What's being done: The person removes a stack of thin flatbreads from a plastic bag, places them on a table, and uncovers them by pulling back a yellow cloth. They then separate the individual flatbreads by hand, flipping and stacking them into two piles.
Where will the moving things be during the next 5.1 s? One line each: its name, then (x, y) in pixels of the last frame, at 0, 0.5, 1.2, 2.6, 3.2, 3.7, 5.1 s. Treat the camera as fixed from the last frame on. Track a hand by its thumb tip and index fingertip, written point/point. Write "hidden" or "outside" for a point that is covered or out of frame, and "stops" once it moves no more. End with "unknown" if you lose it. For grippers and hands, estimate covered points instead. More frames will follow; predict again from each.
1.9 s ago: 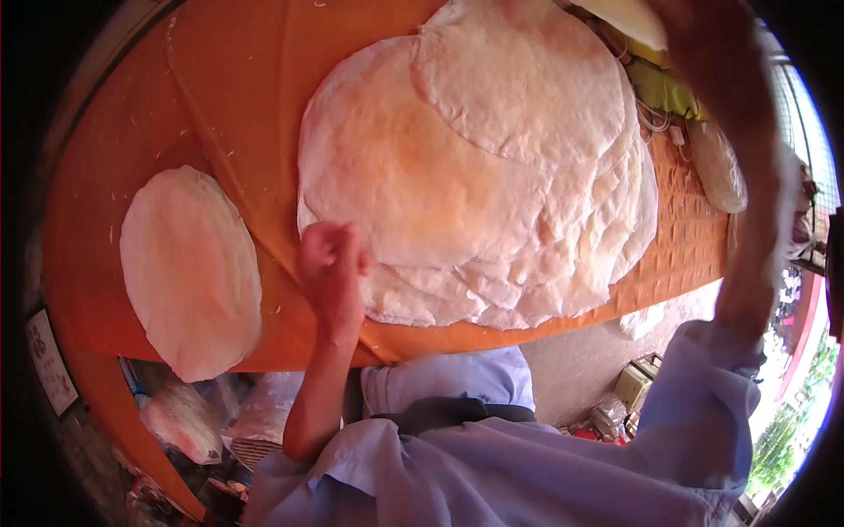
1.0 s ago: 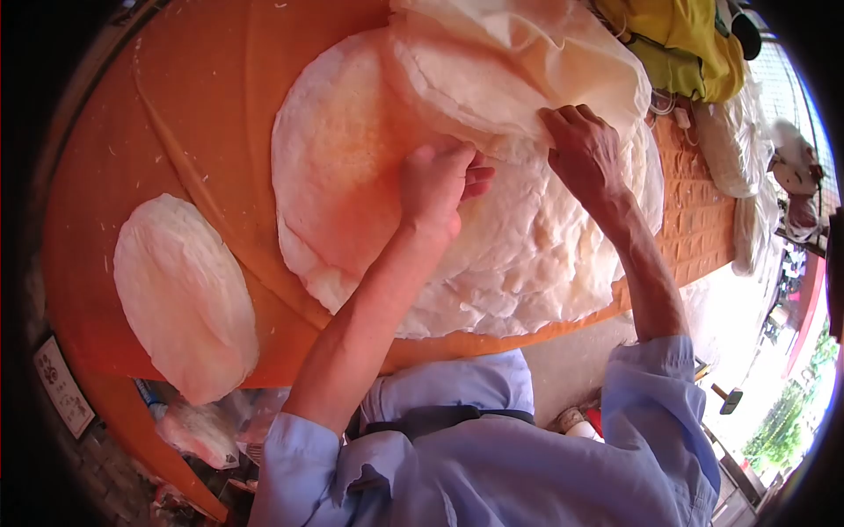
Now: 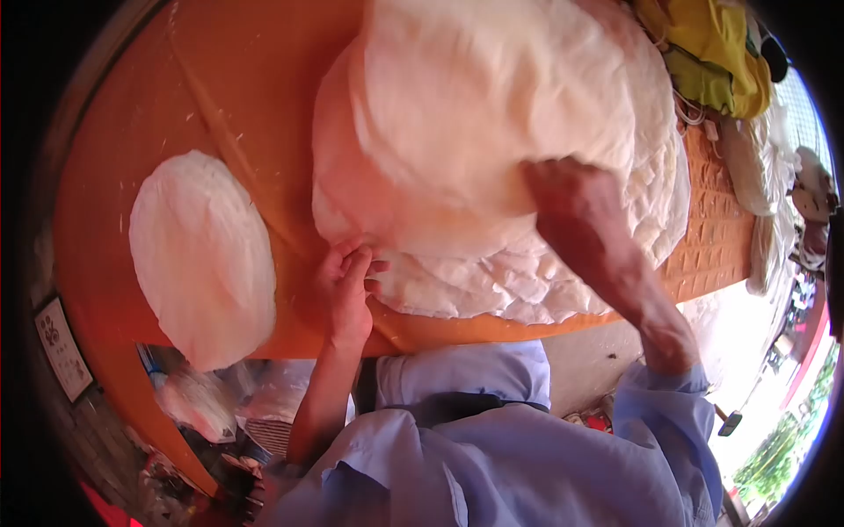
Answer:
thin round flatbread: (488, 99) (437, 151) (418, 87) (513, 128) (500, 93) (502, 128) (684, 115)
left hand: (365, 250)/(365, 239) (373, 250)/(379, 239) (397, 255)/(415, 245) (451, 217)/(474, 217) (425, 239)/(444, 226) (447, 241)/(453, 233) (445, 267)/(456, 241)
right hand: (545, 199)/(546, 187) (478, 234)/(476, 230) (517, 126)/(523, 127) (517, 214)/(515, 208) (583, 152)/(581, 148) (554, 217)/(539, 200) (725, 183)/(700, 132)

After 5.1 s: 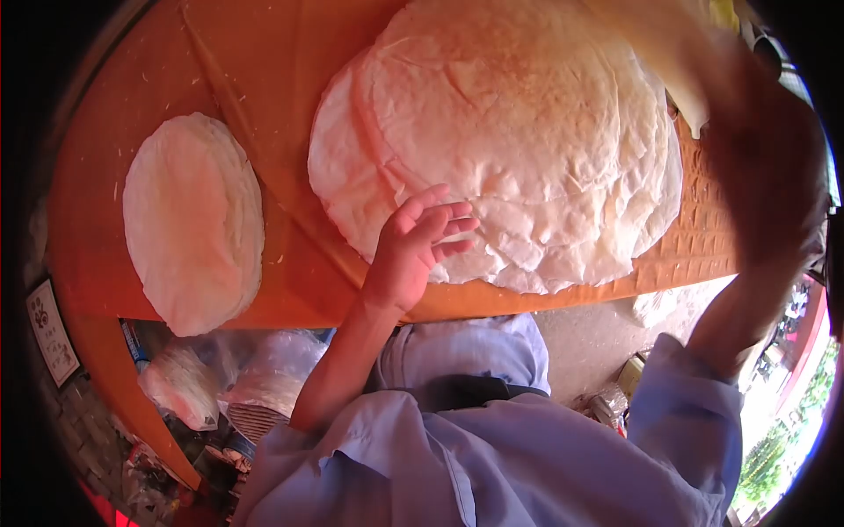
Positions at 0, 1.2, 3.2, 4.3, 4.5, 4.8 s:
small stack of thin flatbreads: hidden (445, 178) outside (383, 83) (340, 103) (298, 218)
thin round flatbread: hidden hidden hidden outside outside (344, 71)
left hand: (439, 208)/(450, 191) (301, 254)/(297, 187) unknown
right hand: (707, 107)/(675, 57) (590, 175)/(560, 178) unknown

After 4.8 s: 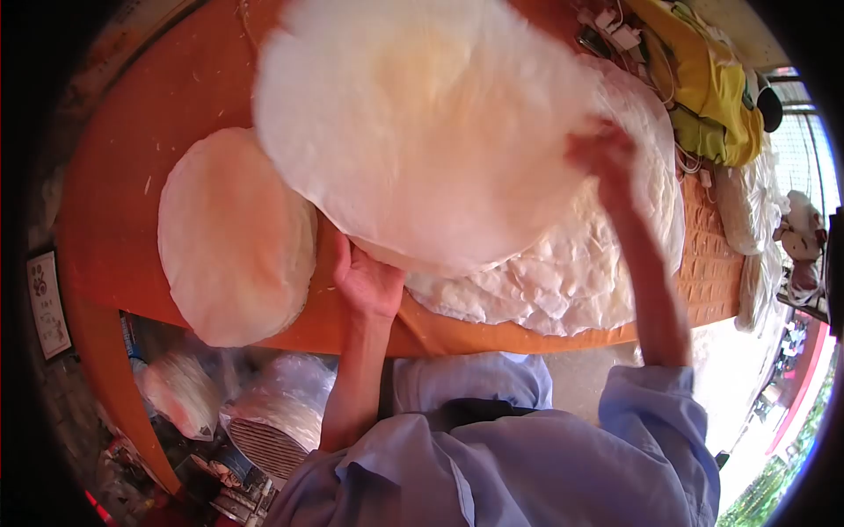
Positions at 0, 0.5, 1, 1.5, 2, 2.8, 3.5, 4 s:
small stack of thin flatbreads: (389, 254) (445, 161) (450, 204) (422, 169) (218, 254) (229, 242) (240, 237) (240, 237)
left hand: (344, 232)/(368, 203) (392, 218)/(377, 190) (413, 294)/(405, 265) (267, 274)/(277, 248) (191, 328)/(186, 316) (172, 332)/(184, 309) (443, 278)/(450, 275) (484, 238)/(487, 238)
right hand: (585, 135)/(587, 121) (572, 212)/(546, 233) (549, 225)/(545, 204) outside (268, 232)/(278, 221) (272, 191)/(295, 168) (557, 252)/(554, 231) (555, 256)/(571, 233)

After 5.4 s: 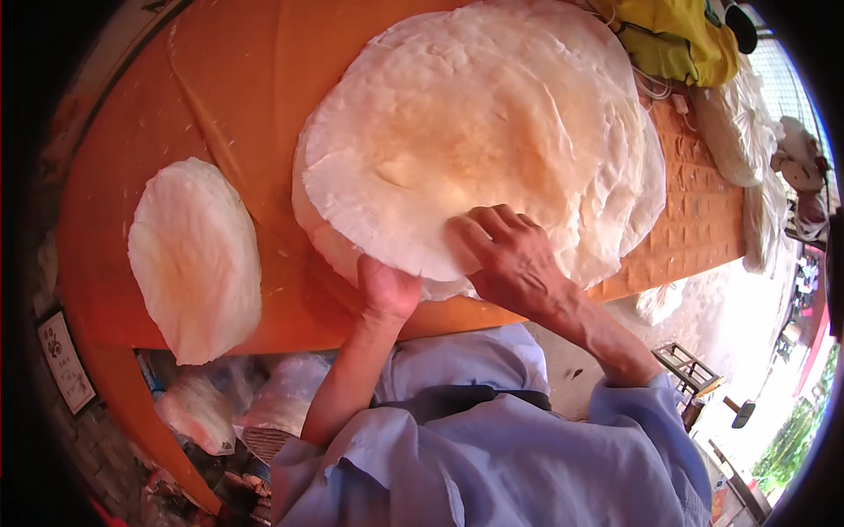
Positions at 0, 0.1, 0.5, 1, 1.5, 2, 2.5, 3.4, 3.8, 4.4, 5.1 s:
thin flatbread with golden center: (429, 165) (429, 137) (419, 102) (377, 169) (373, 168) (376, 155) (531, 75) (371, 215) (396, 199) (434, 199) (424, 184)
left hand: (377, 223)/(402, 202) (383, 215)/(411, 200) (401, 197)/(428, 181) (387, 225)/(400, 195) (456, 282)/(443, 241) (373, 248)/(397, 230) (352, 254)/(360, 234) (339, 268)/(359, 251) unknown
right hand: (470, 251)/(469, 228) (486, 205)/(487, 200) (490, 215)/(486, 205) (421, 227)/(436, 235) (392, 191)/(379, 201) (383, 178)/(383, 180) (597, 17)/outside (474, 286)/(467, 246) (489, 152)/(516, 127) (549, 178)/(558, 195) (446, 262)/(445, 251)

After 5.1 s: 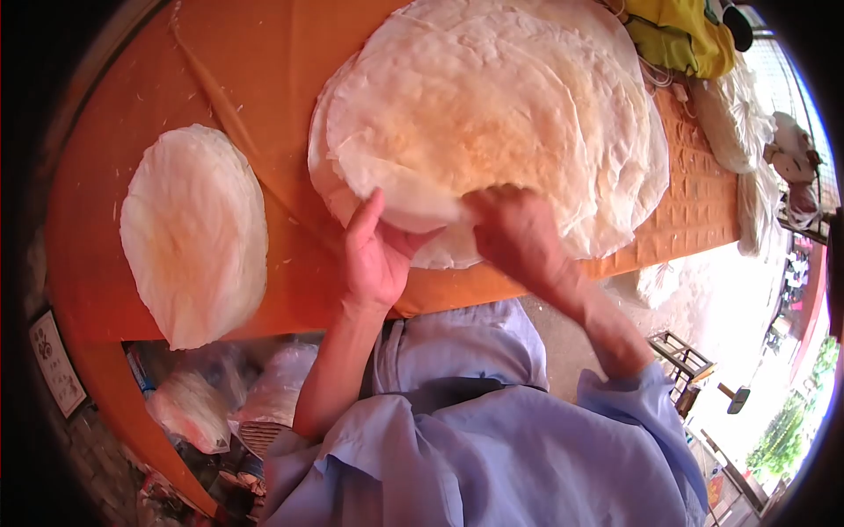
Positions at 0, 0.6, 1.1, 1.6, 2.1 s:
thin flatbread with golden center: (455, 145) (514, 81) (526, 115) (543, 69) (552, 86)
thin round flatbread: hidden (496, 165) (496, 165) (496, 165) (554, 196)
left hand: (372, 195)/(399, 173) (471, 211)/(474, 202) (480, 213)/(479, 203) (475, 212)/(479, 208) (513, 215)/(514, 224)
right hand: (482, 219)/(481, 208) (572, 171)/(566, 167) (568, 208)/(566, 179) (626, 132)/(612, 113) (611, 152)/(600, 139)

